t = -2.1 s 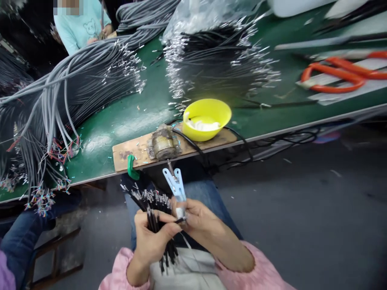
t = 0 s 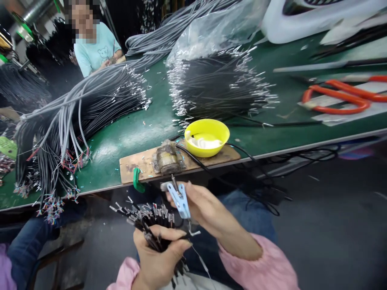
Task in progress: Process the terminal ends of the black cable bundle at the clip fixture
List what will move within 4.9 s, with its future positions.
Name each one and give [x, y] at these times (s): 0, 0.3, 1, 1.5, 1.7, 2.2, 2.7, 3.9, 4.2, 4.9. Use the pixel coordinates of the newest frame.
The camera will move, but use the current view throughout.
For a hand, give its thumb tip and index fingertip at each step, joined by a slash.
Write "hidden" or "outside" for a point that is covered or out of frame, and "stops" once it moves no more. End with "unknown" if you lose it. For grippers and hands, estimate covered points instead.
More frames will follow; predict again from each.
black cable bundle: [155, 235] [156, 232] [161, 236] [160, 244] [160, 237] [155, 239] [156, 231] [162, 260] [164, 259] [173, 270]
left hand: [186, 235]/[182, 237] [182, 224]/[179, 227] [182, 233]/[183, 241] [174, 235]/[183, 250] [176, 233]/[184, 246] [182, 236]/[182, 238] [178, 226]/[180, 230] [176, 249]/[177, 267] [171, 246]/[173, 259] [188, 262]/[184, 275]
right hand: [185, 186]/[177, 200] [178, 181]/[170, 194] [187, 210]/[193, 228] [181, 228]/[183, 244] [184, 231]/[186, 241] [184, 183]/[166, 196] [178, 184]/[171, 193] [174, 240]/[185, 257] [176, 238]/[181, 256] [185, 254]/[198, 277]

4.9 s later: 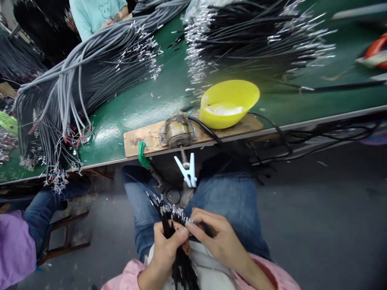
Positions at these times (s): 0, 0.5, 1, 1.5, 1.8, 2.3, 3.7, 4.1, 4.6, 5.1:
black cable bundle: [172, 232] [172, 237] [168, 234] [163, 225] [164, 224] [167, 232] [173, 227] [174, 227] [170, 227] [167, 216]
left hand: [188, 225]/[182, 236] [187, 229]/[180, 236] [181, 221]/[180, 233] [177, 213]/[180, 229] [178, 213]/[178, 228] [185, 225]/[178, 229] [190, 208]/[182, 226] [203, 231]/[194, 236] [194, 227]/[188, 230] [189, 211]/[184, 221]
right hand: [185, 220]/[196, 237] [191, 223]/[196, 241] [182, 215]/[186, 233] [189, 209]/[182, 217] [183, 207]/[185, 217] [190, 198]/[195, 218] [197, 207]/[192, 216] [207, 221]/[198, 225] [204, 227]/[196, 225] [196, 210]/[194, 212]

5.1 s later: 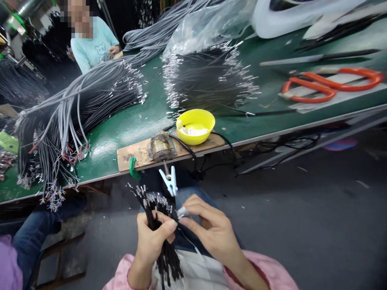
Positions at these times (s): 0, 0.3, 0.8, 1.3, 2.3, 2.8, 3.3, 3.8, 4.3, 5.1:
black cable bundle: [157, 226] [152, 218] [151, 210] [149, 213] [162, 239] [163, 238] [163, 237] [162, 233] [160, 233] [163, 236]
left hand: [176, 219]/[174, 231] [175, 218]/[169, 220] [174, 203]/[171, 208] [164, 204]/[164, 203] [176, 237]/[170, 219] [177, 237]/[170, 218] [177, 235]/[173, 218] [175, 230]/[174, 236] [172, 224]/[171, 224] [178, 232]/[177, 244]
right hand: [180, 217]/[180, 219] [177, 186]/[171, 192] [170, 167]/[163, 175] [176, 200]/[176, 213] [166, 222]/[171, 222] [169, 228]/[172, 227] [165, 225]/[167, 226] [166, 220]/[169, 226] [169, 216]/[171, 219] [162, 224]/[162, 225]

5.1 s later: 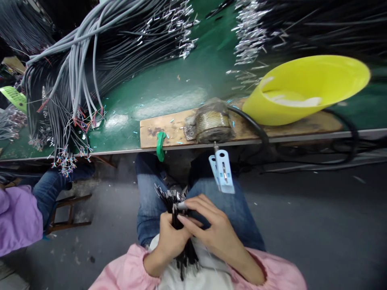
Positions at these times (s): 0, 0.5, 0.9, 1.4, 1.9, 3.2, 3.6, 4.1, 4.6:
black cable bundle: [179, 222] [178, 222] [182, 224] [180, 226] [181, 219] [184, 214] [182, 217] [179, 211] [180, 199]
left hand: [198, 221]/[194, 232] [198, 219]/[191, 225] [201, 224]/[196, 234] [199, 221]/[194, 229] [200, 213]/[198, 222] [210, 210]/[204, 224] [204, 211]/[199, 222] [192, 194]/[187, 210] [207, 199]/[203, 207]
right hand: [181, 210]/[181, 211] [187, 204]/[192, 219] [190, 202]/[200, 223] [192, 209]/[195, 220] [200, 202]/[206, 223] [204, 205]/[198, 202] [207, 205]/[212, 217] [204, 208]/[205, 221] [217, 191]/[212, 203]

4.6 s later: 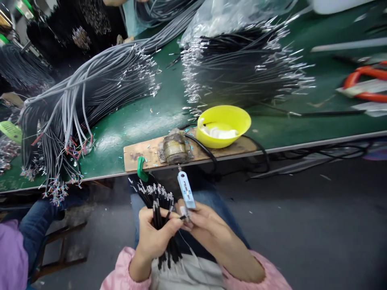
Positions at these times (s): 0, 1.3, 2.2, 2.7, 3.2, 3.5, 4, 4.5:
black cable bundle: [161, 219] [155, 219] [163, 226] [167, 239] [169, 243] [168, 241] [173, 243] [165, 240]
left hand: [183, 216]/[182, 225] [177, 214]/[175, 215] [181, 223]/[185, 220] [184, 233]/[183, 240] [182, 236]/[185, 252] [185, 232]/[182, 251] [190, 229]/[188, 248] [192, 243]/[191, 249]
right hand: [184, 208]/[186, 220] [182, 174]/[176, 193] [192, 204]/[196, 215] [184, 223]/[191, 244] [188, 226]/[187, 243] [181, 232]/[182, 237] [192, 225]/[193, 241] [189, 222]/[200, 238]

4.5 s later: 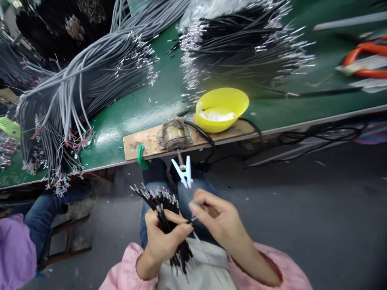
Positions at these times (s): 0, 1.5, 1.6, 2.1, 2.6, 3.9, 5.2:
black cable bundle: [166, 222] [155, 204] [155, 202] [159, 201] [163, 212] [168, 222] [168, 225]
left hand: [191, 222]/[190, 228] [182, 203]/[178, 205] [181, 198]/[178, 201] [182, 199]/[182, 203] [182, 209]/[186, 213] [190, 220]/[183, 234] [183, 215]/[182, 228]
right hand: [188, 203]/[199, 218] [184, 155]/[170, 172] [183, 154]/[169, 168] [193, 157]/[178, 170] [184, 199]/[185, 207] [178, 203]/[187, 220] [188, 203]/[189, 218]

